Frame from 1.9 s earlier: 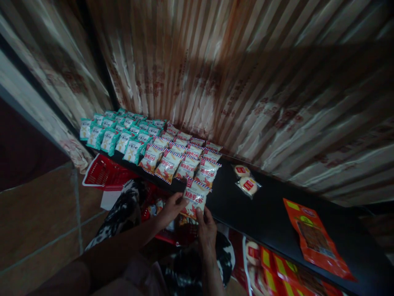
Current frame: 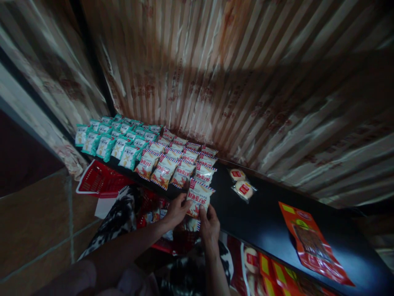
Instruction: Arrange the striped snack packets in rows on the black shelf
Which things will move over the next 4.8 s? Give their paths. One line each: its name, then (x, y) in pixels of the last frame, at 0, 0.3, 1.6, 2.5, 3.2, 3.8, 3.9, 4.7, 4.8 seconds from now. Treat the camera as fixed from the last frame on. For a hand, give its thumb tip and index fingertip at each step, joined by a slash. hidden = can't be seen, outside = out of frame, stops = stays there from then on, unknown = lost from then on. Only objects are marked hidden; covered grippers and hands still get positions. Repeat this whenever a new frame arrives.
striped white and orange snack packet: (198, 199) (199, 199) (202, 189) (202, 187) (202, 188) (203, 187) stops
left hand: (191, 201)/(192, 198) (191, 203)/(192, 199) (192, 194)/(194, 191) (193, 195)/(192, 186) (193, 198)/(192, 184) (196, 200)/(199, 188) (197, 200)/(198, 186) (199, 197)/(197, 181) (199, 196)/(197, 181)
right hand: (202, 205)/(201, 202) (203, 206)/(203, 203) (206, 196)/(209, 192) (207, 192)/(209, 188) (206, 192)/(211, 188) (206, 190)/(212, 186) stops

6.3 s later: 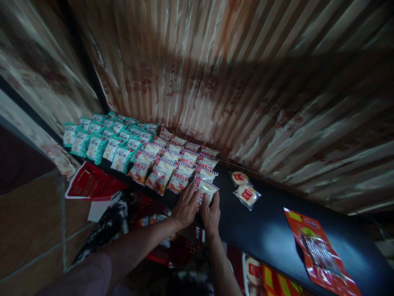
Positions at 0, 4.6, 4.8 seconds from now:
left hand: (198, 205)/(201, 190) (161, 248)/(162, 238) (163, 239)/(161, 232)

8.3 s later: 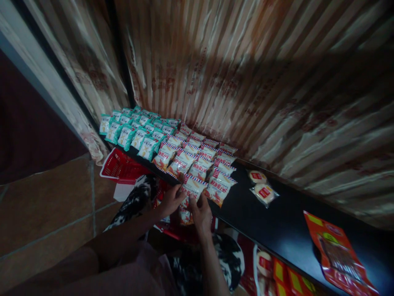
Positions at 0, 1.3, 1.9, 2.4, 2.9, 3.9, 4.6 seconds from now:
striped white and orange snack packet: (192, 192) (201, 178) (202, 176) (202, 176) (202, 176) (201, 174) (199, 174)
left hand: (185, 193)/(185, 187) (190, 186)/(192, 176) (187, 187)/(192, 176) (181, 192)/(187, 183) (182, 190)/(186, 181) (186, 186)/(190, 173) (188, 186)/(190, 174)
right hand: (193, 196)/(195, 192) (200, 185)/(209, 181) (198, 184)/(215, 178) (198, 184)/(214, 178) (198, 183)/(214, 177) (198, 182)/(212, 176) (197, 186)/(209, 179)

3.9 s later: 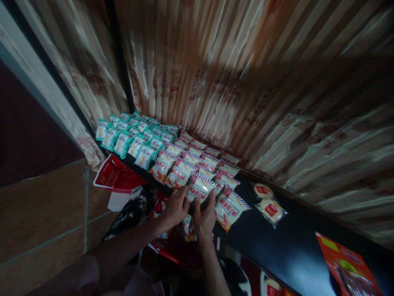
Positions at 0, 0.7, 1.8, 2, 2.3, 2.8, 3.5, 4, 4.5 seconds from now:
striped white and orange snack packet: (230, 209) (230, 209) (230, 208) (227, 205) (222, 204) (222, 202) (222, 201) stops
left hand: (185, 201)/(189, 187) (187, 202)/(189, 188) (192, 206)/(192, 190) (192, 206)/(192, 190) (192, 206)/(191, 190) (196, 211)/(192, 191) (199, 206)/(198, 189) stops
right hand: (198, 199)/(213, 191) (197, 202)/(210, 194) (223, 214)/(246, 215) (221, 213)/(241, 211) (217, 212)/(235, 206) (215, 210)/(235, 207) (218, 206)/(234, 202) stops

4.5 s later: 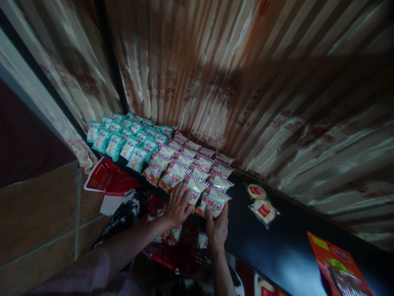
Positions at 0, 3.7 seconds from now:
left hand: (191, 207)/(190, 190) (165, 234)/(166, 230)
right hand: (210, 207)/(226, 203) (176, 233)/(174, 228)

